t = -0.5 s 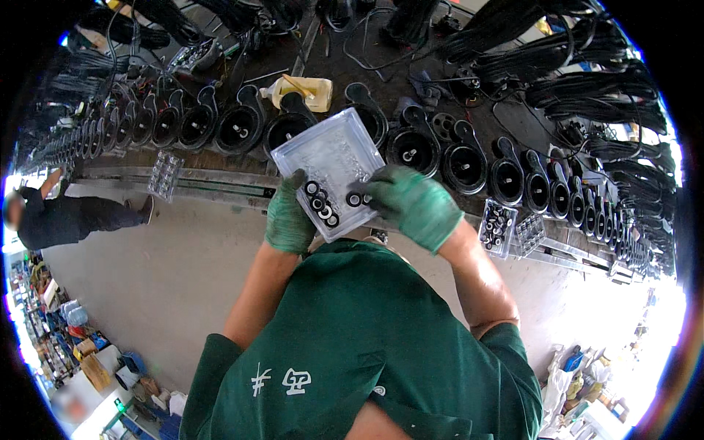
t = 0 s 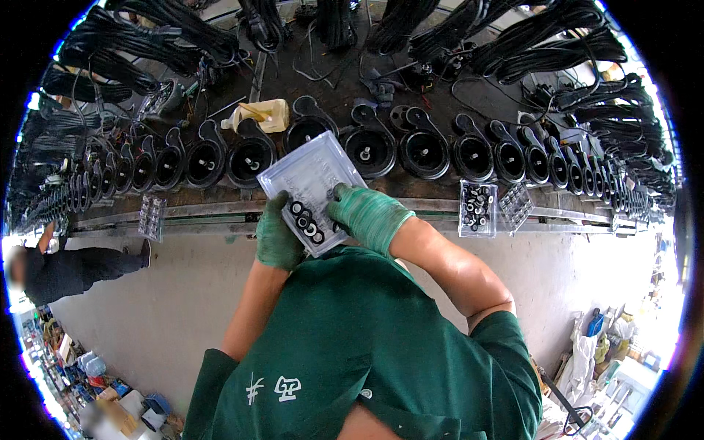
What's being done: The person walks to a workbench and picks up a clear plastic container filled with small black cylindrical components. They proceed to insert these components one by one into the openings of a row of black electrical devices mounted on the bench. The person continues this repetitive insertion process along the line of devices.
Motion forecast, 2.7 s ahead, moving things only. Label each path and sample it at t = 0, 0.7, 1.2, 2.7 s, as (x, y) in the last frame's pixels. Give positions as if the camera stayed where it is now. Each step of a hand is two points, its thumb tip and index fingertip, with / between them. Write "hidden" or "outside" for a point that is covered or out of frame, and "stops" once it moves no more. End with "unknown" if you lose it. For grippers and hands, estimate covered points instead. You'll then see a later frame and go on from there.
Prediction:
clear plastic container: (315, 192) (312, 202) (319, 194) (406, 197)
small black ring bearing: (332, 195) (424, 150) (417, 156) hidden
small black ring bearing: (296, 208) (290, 220) (296, 212) (385, 212)
left hand: (286, 193)/(305, 181) (278, 205)/(296, 193) (283, 198)/(299, 186) (375, 197)/(384, 183)
right hand: (344, 226)/(333, 214) (431, 155)/(429, 147) (464, 151)/(462, 144) (386, 219)/(390, 204)

